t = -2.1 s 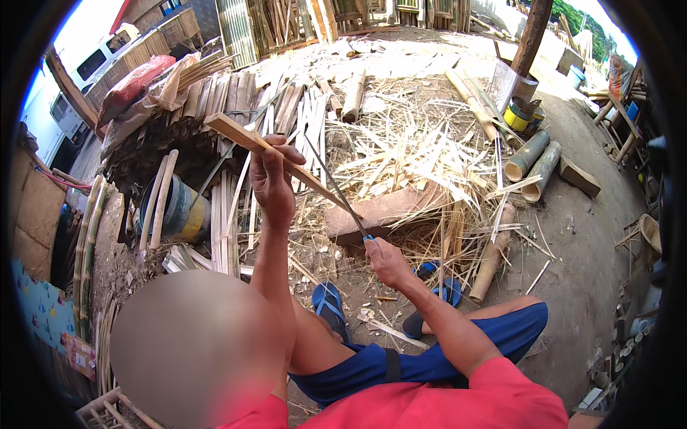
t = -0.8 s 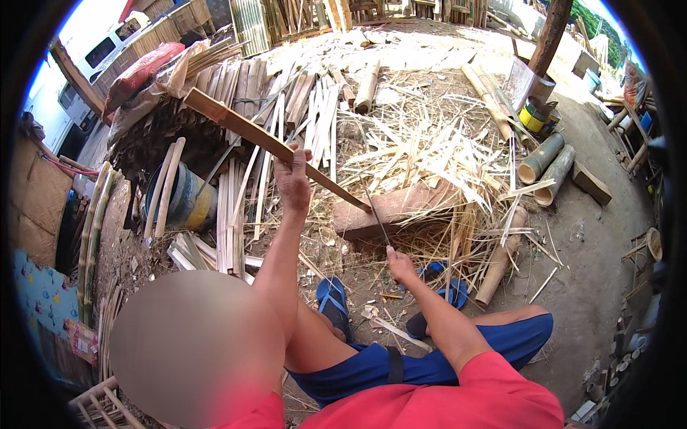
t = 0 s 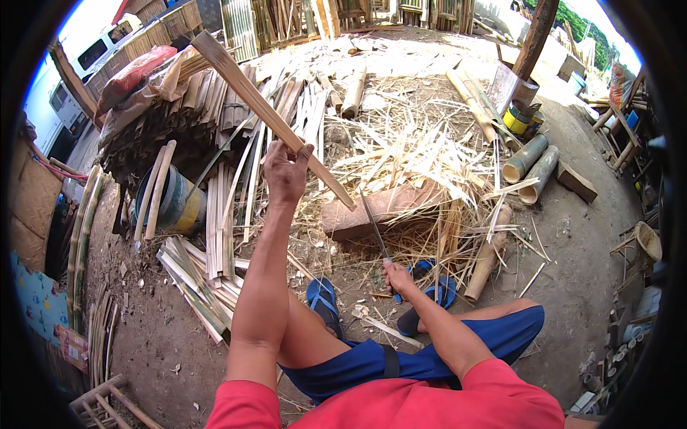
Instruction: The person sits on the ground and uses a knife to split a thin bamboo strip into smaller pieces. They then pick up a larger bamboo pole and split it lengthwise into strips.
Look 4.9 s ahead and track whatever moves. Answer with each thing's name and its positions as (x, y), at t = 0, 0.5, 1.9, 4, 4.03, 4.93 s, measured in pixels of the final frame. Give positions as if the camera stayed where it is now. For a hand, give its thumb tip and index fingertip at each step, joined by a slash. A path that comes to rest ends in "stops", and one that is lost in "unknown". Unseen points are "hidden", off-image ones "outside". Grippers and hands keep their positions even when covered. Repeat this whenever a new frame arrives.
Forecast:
flat bamboo strip: (277, 124) (285, 158) (271, 169) (267, 180) (267, 181) (273, 172)
pointed knife with blue handle: (377, 231) (353, 196) (343, 208) (351, 235) (363, 238) (337, 224)
left hand: (310, 150)/(298, 143) (289, 130)/(274, 116) (277, 144)/(270, 141) (221, 155)/(244, 153) (221, 154)/(244, 152) (225, 149)/(257, 153)
right hand: (384, 262)/(386, 272) (373, 255)/(380, 233) (356, 239)/(363, 235) (363, 262)/(368, 268) (367, 258)/(373, 265) (359, 256)/(362, 266)

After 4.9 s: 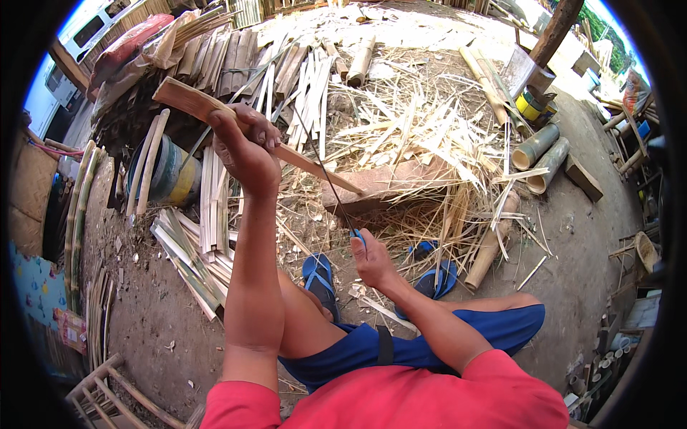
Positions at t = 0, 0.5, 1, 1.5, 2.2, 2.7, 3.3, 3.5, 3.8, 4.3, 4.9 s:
flat bamboo strip: (268, 144) (282, 119) (267, 125) (289, 96) (280, 105) (280, 105) hidden hidden hidden hidden hidden
pointed knife with blue handle: (338, 201) (327, 166) (319, 172) (366, 209) (367, 215) (433, 230) (468, 225) (472, 212) (496, 167) (482, 125) (468, 123)
bunch of bamboo shavings: (456, 206) (456, 206) (456, 206) (456, 206) (456, 206) (456, 206) (456, 206) (447, 201) (458, 181) (432, 131) (422, 142)
left hand: (208, 119)/(248, 122) (260, 102)/(280, 102) (254, 97)/(263, 105) (333, 136)/(333, 134) (298, 147)/(273, 144) (316, 233)/(307, 230) (400, 246)/(404, 219) (401, 239)/(400, 227) (431, 217)/(427, 216) (408, 138)/(400, 139) (417, 113)/(401, 106)
right hand: (360, 237)/(363, 247) (361, 232)/(364, 240) (352, 229)/(357, 240) (375, 234)/(375, 249) (377, 250)/(381, 259) (418, 253)/(423, 259) (451, 235)/(460, 240) (446, 223)/(457, 229) (471, 186)/(479, 190) (467, 162)/(485, 152) (476, 154)/(483, 151)

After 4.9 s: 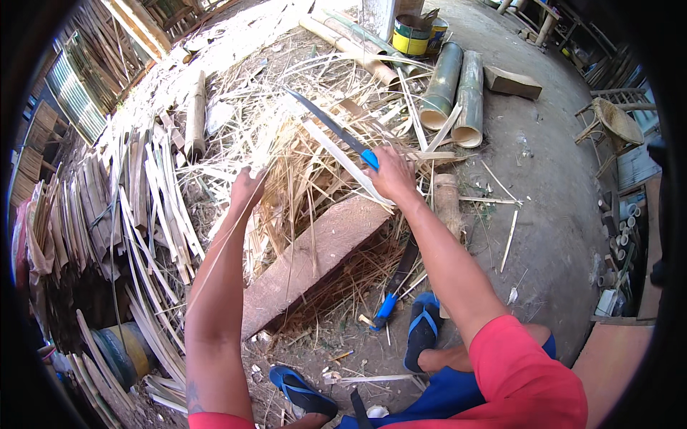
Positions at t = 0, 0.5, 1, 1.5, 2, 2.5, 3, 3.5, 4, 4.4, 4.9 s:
pointed knife with blue handle: (337, 131) (424, 212) stops
square-tipped machete with blue handle: (401, 273) (401, 273) (401, 273) (401, 273) (401, 273) (401, 273) (400, 274) (407, 274) (282, 326) (246, 427) (214, 416)
thick grey-green bamboo pole: (469, 98) (469, 98) (469, 98) (469, 103) (506, 155) (259, 214) (115, 344) (127, 321) (127, 375) outside (123, 396)
bunch of bamboo shavings: (306, 166) (294, 176) stops
left hand: (263, 167)/(245, 166) (401, 228)/(400, 201) (421, 194)/(413, 186) (425, 195)/(420, 193) (427, 202)/(425, 198) (101, 240)/(152, 164) (167, 375)/(112, 374) (216, 366)/(142, 363) (148, 416)/(85, 406) unknown
right hand: (369, 171)/(377, 159) (419, 251)/(429, 246) (462, 143)/(453, 145) (484, 129)/(468, 128) (520, 179)/(508, 176) (445, 386)/(449, 349) (376, 289)/(395, 288) (387, 288)/(392, 287) (337, 373)/(348, 347) (341, 428)/outside outside/(299, 411)

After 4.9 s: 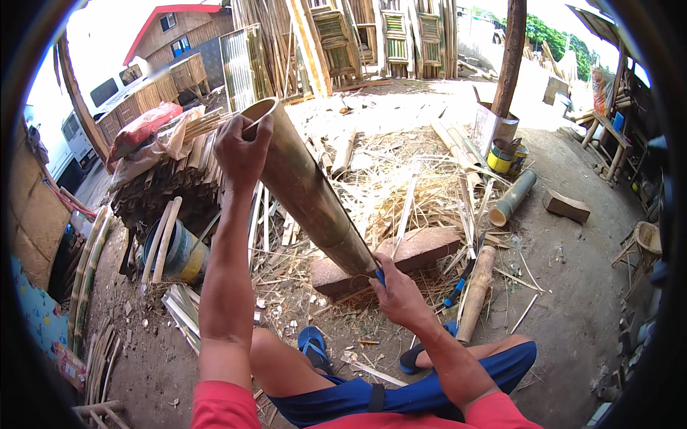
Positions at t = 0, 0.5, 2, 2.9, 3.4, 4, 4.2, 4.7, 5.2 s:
square-tipped machete with blue handle: (352, 225) (312, 250) (370, 283) (381, 289) (381, 280) (364, 283) (361, 286) (365, 278) (357, 278)
thick grey-green bamboo pole: (308, 193) (296, 199) (300, 291) (292, 289) (288, 204) (294, 202) (296, 200) (302, 200) (297, 197)
left hand: (269, 119)/(252, 134) (246, 117)/(235, 136) (302, 300)/(293, 307) (289, 287)/(275, 287) (301, 218)/(240, 201) (302, 227)/(256, 195) (302, 221)/(254, 192) (287, 120)/(261, 115) (276, 111)/(251, 116)
right hand: (371, 287)/(379, 264) (305, 322)/(318, 318) (367, 314)/(372, 313) (387, 322)/(395, 317) (393, 321)/(401, 310) (384, 327)/(390, 314) (379, 328)/(386, 316) (386, 321)/(391, 310) (375, 320)/(378, 319)

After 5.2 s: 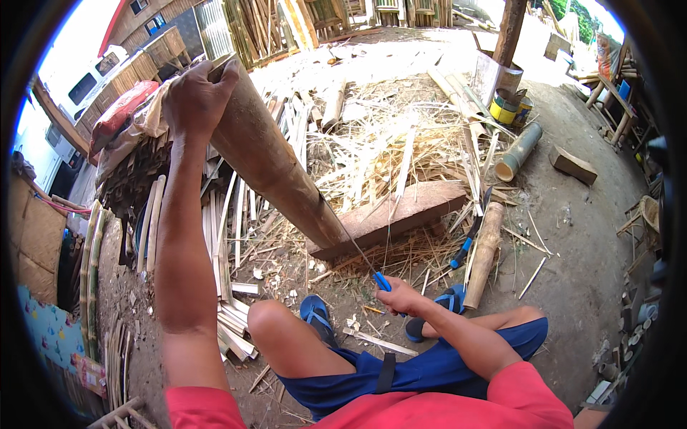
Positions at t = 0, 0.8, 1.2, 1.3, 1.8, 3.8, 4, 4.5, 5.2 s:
square-tipped machete with blue handle: (355, 245) (355, 234) (345, 244) (353, 238) (361, 216) (311, 244) (316, 240) (329, 256) (320, 233)
thick grey-green bamboo pole: (275, 161) (270, 161) (261, 169) (268, 165) (262, 170) (259, 160) (278, 153) (343, 137) (352, 194)
wooden club: (484, 255) (484, 255) (484, 255) (484, 255) (484, 255) (489, 231) (480, 178) (339, 215) (379, 198)
left hand: (235, 64)/(209, 75) (241, 65)/(216, 73) (221, 75)/(200, 83) (238, 67)/(215, 74) (223, 67)/(205, 77) (327, 286)/(325, 289) (330, 283)/(326, 285) (333, 284)/(324, 282) (287, 260)/(279, 252)
right hand: (377, 292)/(380, 289) (377, 285)/(386, 275) (361, 292)/(372, 298) (372, 285)/(384, 292) (395, 253)/(403, 247) (465, 261)/(485, 262) (450, 234)/(474, 222) (388, 268)/(390, 231) (389, 254)/(403, 224)

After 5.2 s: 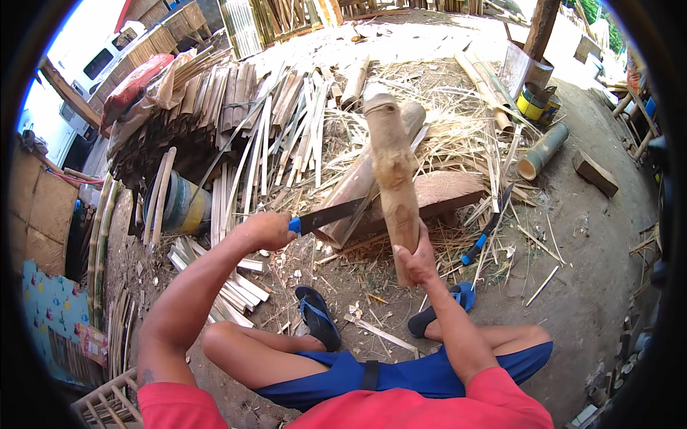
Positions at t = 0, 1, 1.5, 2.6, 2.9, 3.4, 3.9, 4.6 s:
square-tipped machete with blue handle: (327, 216) (286, 218) (267, 214) (316, 188) (318, 192) (345, 223) (371, 236) (335, 214)
thick grey-green bamboo pole: (365, 177) (336, 184) (332, 180) (286, 155) (289, 156) (259, 132) (269, 133) (276, 145)
wooden club: (394, 184) (362, 209) (373, 214) (524, 268) stops
left hand: (291, 242)/(283, 233) (271, 192)/(271, 191) (220, 209)/(225, 203) (259, 207)/(245, 206) (266, 204)/(261, 208) (224, 123)/(221, 128) (205, 59)/(192, 63) (244, 50)/(217, 59)
right hand: (398, 245)/(417, 215) (372, 246)/(375, 232) (389, 263)/(398, 236) (311, 213)/(315, 214) (315, 219)/(320, 217) (344, 254)/(351, 253) (383, 282)/(389, 272) (349, 278)/(358, 254)

